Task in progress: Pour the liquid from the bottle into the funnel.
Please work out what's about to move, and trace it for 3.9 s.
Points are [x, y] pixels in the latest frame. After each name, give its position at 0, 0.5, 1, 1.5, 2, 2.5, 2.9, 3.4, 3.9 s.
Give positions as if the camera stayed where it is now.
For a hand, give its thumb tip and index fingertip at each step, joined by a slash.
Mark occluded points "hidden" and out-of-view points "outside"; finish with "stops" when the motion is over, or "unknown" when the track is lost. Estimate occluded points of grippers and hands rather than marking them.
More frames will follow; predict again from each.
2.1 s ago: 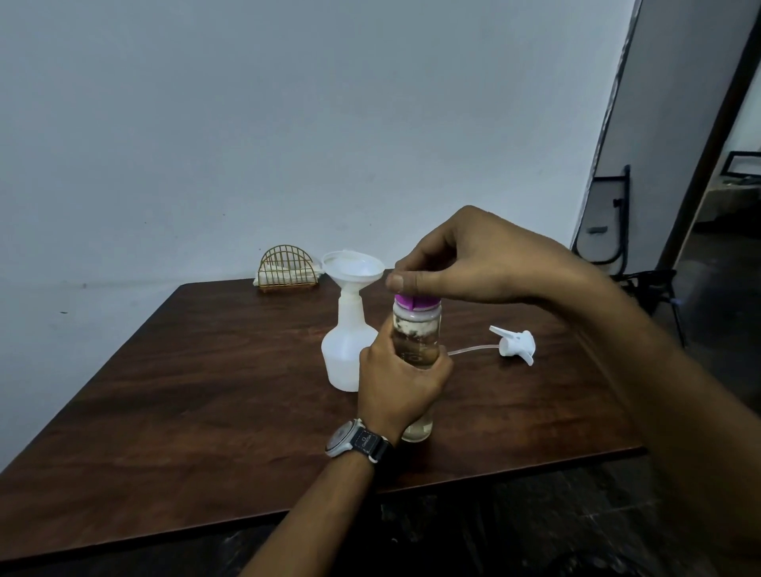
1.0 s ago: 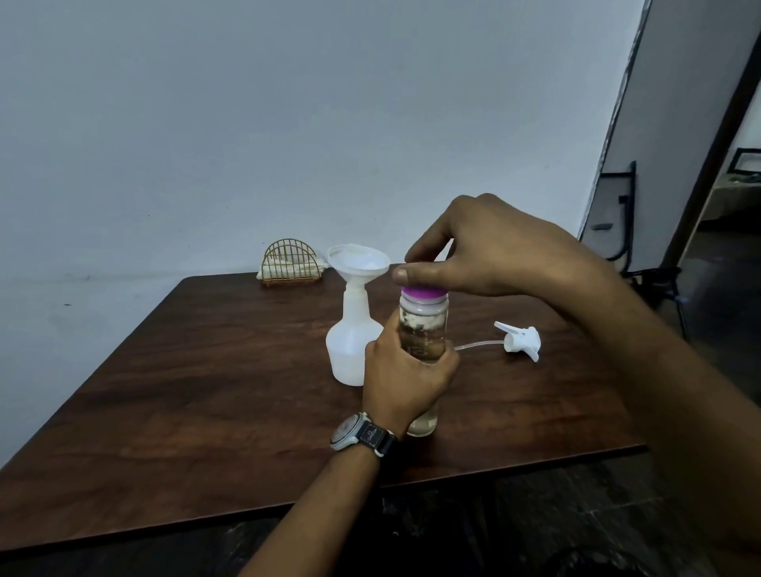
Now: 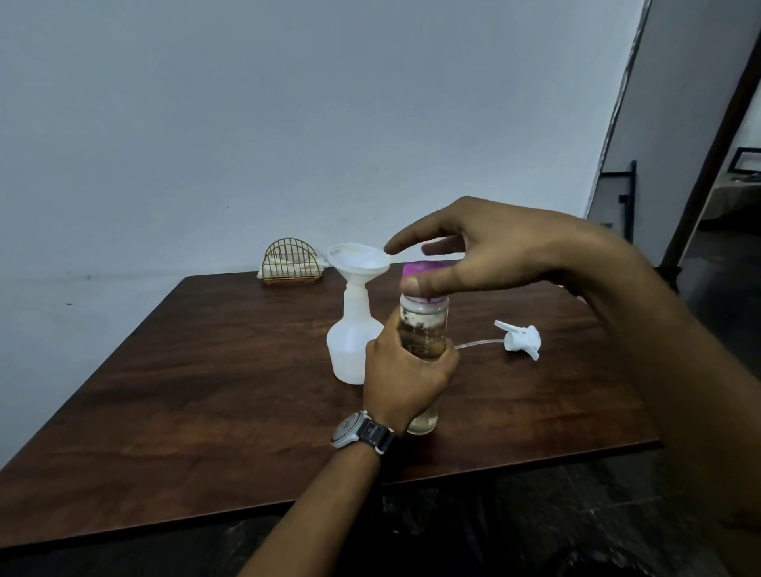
clear bottle of yellowish liquid: [423, 357] [424, 358] [424, 358] [423, 357] [422, 354] [414, 355] [402, 356] [347, 347] [274, 298]
purple bottle cap: [426, 275] [425, 275] [424, 286] [426, 273] [437, 254] [474, 340] [466, 369] [465, 375] hidden
left hand: [449, 340]/[434, 327] [449, 340]/[432, 328] [450, 341]/[434, 326] [449, 341]/[434, 326] [450, 341]/[433, 330] [442, 343]/[427, 332] [432, 343]/[417, 329] [381, 330]/[364, 322] [306, 289]/[288, 286]
right hand: [397, 282]/[385, 251] [397, 287]/[385, 247] [387, 274]/[395, 236] [388, 282]/[397, 242] [441, 274]/[394, 242] [463, 357]/[476, 336] [453, 390]/[463, 349] [399, 308]/[428, 264] [338, 261]/[381, 240]

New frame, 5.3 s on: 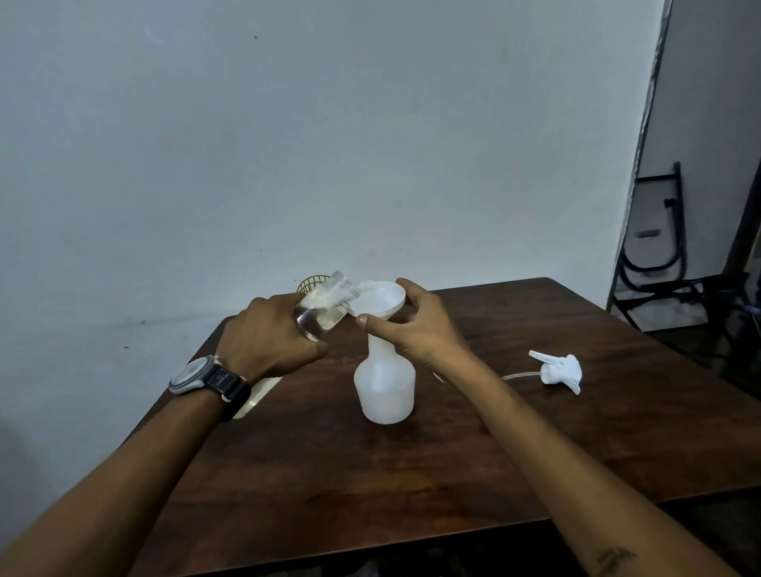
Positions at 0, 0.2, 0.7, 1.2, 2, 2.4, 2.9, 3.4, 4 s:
clear bottle of yellowish liquid: [291, 338] [291, 335] [289, 328] [290, 325] stops

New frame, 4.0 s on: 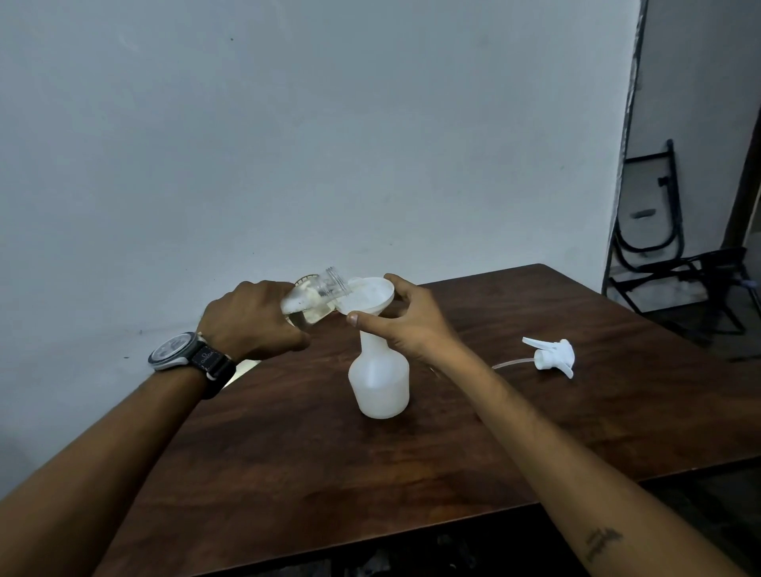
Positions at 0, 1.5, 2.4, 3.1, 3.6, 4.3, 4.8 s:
left hand: [302, 336]/[298, 322] [305, 335]/[297, 320] [305, 332]/[293, 315] [302, 334]/[291, 314] [305, 332]/[292, 308] stops

